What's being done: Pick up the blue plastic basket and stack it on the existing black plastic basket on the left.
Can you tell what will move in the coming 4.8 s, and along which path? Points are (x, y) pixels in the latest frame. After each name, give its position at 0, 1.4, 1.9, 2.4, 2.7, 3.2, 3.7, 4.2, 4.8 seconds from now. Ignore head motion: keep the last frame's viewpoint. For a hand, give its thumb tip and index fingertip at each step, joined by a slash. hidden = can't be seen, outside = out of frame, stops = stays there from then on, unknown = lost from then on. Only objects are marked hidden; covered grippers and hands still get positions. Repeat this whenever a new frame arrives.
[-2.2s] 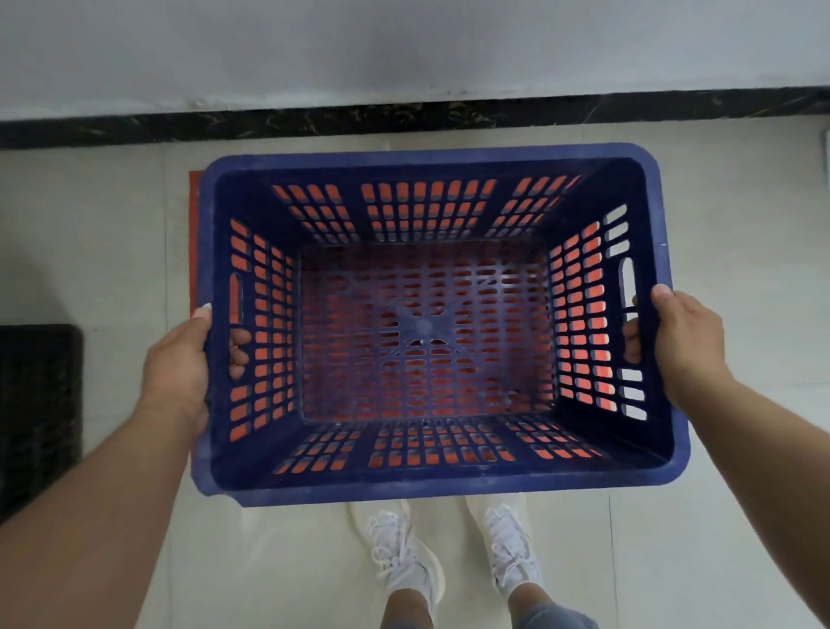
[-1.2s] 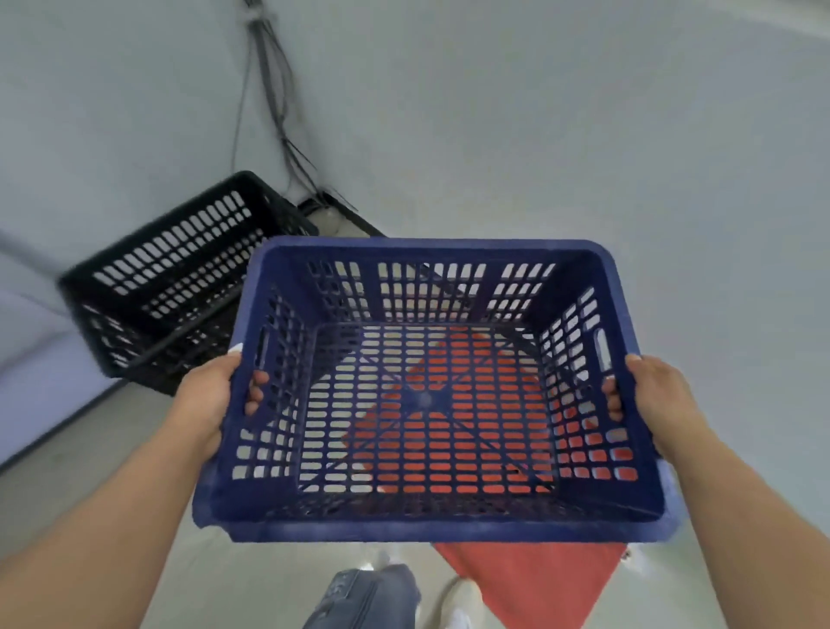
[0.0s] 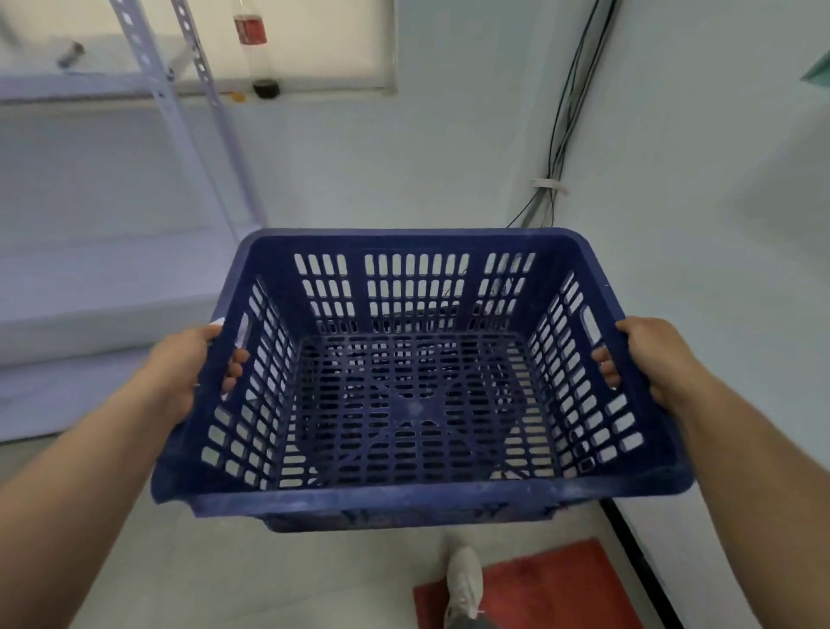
blue plastic basket: (418, 386) (401, 332) (405, 332) (405, 335) (405, 335) (399, 337) stops
left hand: (220, 326)/(240, 334) (270, 291)/(285, 300) (274, 286)/(289, 295) (273, 291)/(284, 301) (274, 288)/(287, 299) (268, 291)/(278, 300) (270, 290)/(281, 296) (271, 294)/(280, 305) (340, 280)/(326, 276)
right hand: (619, 324)/(600, 335) (519, 261)/(510, 268) (523, 260)/(516, 269) (525, 265)/(517, 274) (527, 265)/(518, 275) (521, 267)/(514, 273) (521, 266)/(514, 274) (522, 265)/(516, 276) (503, 264)/(513, 252)

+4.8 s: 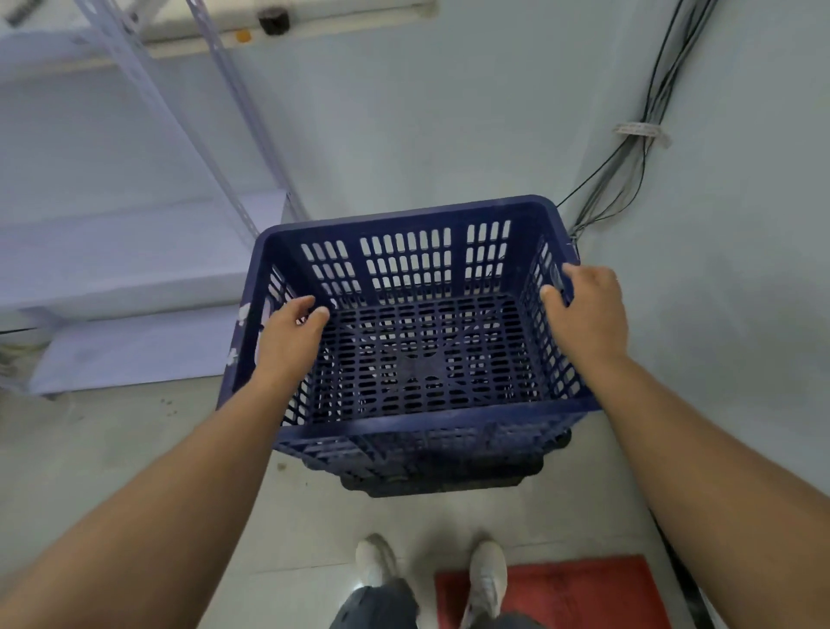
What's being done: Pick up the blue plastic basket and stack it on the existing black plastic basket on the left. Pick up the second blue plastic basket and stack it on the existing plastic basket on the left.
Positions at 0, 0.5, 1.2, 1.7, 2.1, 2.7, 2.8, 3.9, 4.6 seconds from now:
left hand: (323, 308)/(313, 295) (362, 417)/(374, 412) outside unknown
right hand: (547, 286)/(566, 264) (587, 491)/(609, 475) outside unknown

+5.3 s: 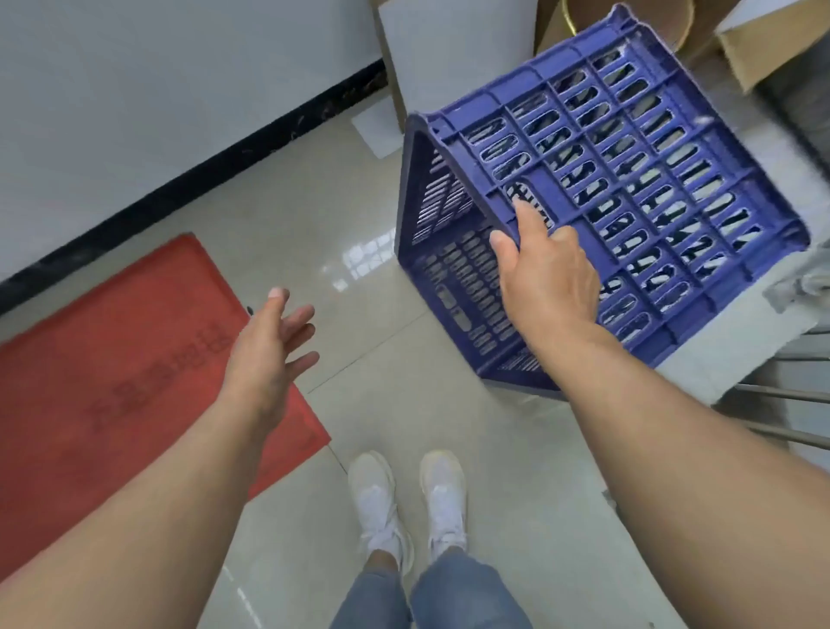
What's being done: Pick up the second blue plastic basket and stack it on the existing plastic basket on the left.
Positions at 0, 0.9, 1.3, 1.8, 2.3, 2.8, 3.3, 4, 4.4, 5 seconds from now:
blue plastic basket: (584, 214) (371, 246) (223, 340) (113, 422) (108, 428) (118, 411) (123, 413) (40, 440) outside outside
left hand: (276, 289)/(288, 288) (71, 410)/(94, 396) outside outside outside outside outside outside outside unknown
right hand: (495, 231)/(519, 202) (164, 215)/(221, 210) outside (110, 329)/(123, 343) (122, 344)/(129, 358) (121, 347)/(124, 359) (115, 331)/(113, 357) outside/(12, 360) outside unknown

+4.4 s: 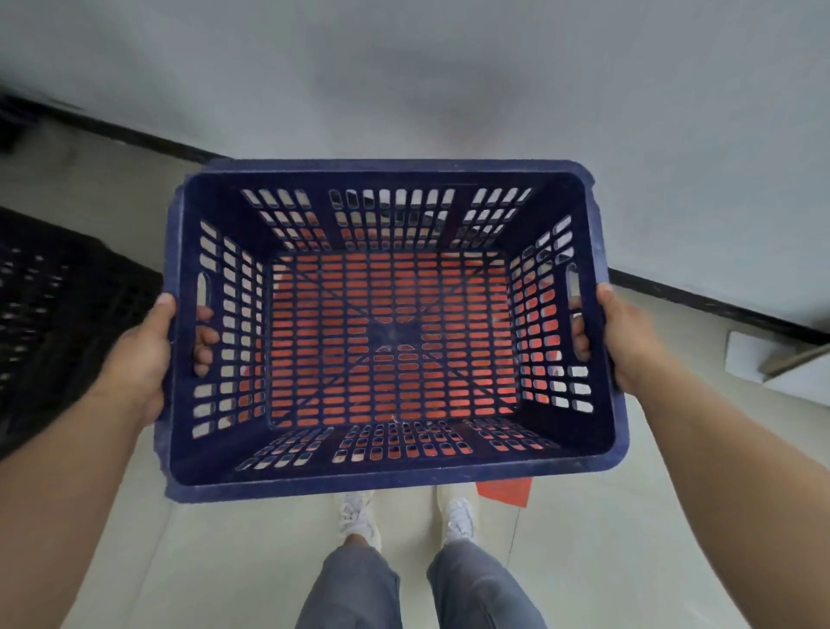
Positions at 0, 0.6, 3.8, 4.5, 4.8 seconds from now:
blue plastic basket: (393, 332) outside hidden hidden hidden
right hand: (599, 285)/(567, 308) outside/(475, 72) unknown

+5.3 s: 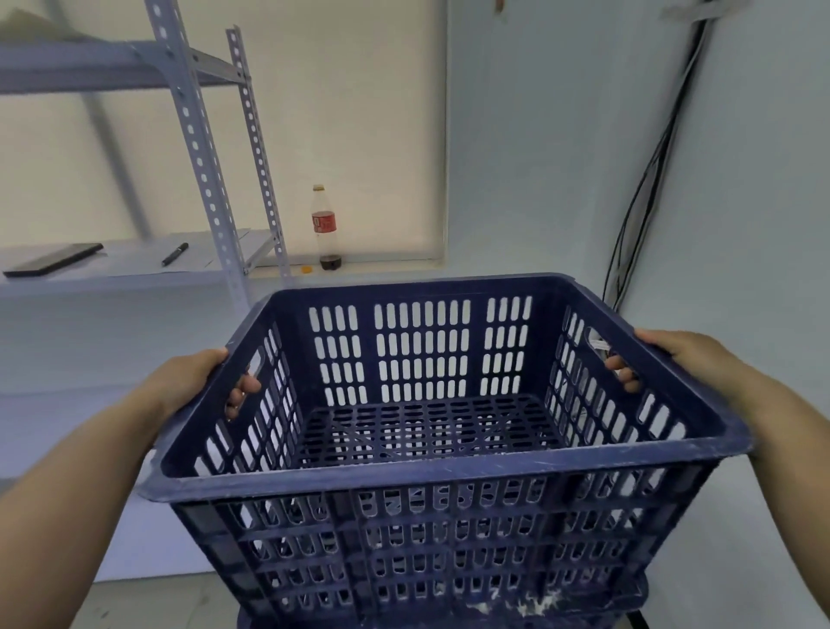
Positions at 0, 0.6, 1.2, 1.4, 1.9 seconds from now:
blue plastic basket: (434, 441) (428, 439) (429, 440) (435, 437) (432, 417)
left hand: (229, 352)/(253, 379) (267, 361)/(262, 324) (241, 362)/(245, 316) (236, 364)/(242, 316) (263, 369)/(245, 322)
right hand: (631, 331)/(607, 356) (608, 348)/(601, 318) (613, 349)/(602, 300) (620, 355)/(605, 302) (605, 356)/(612, 298)

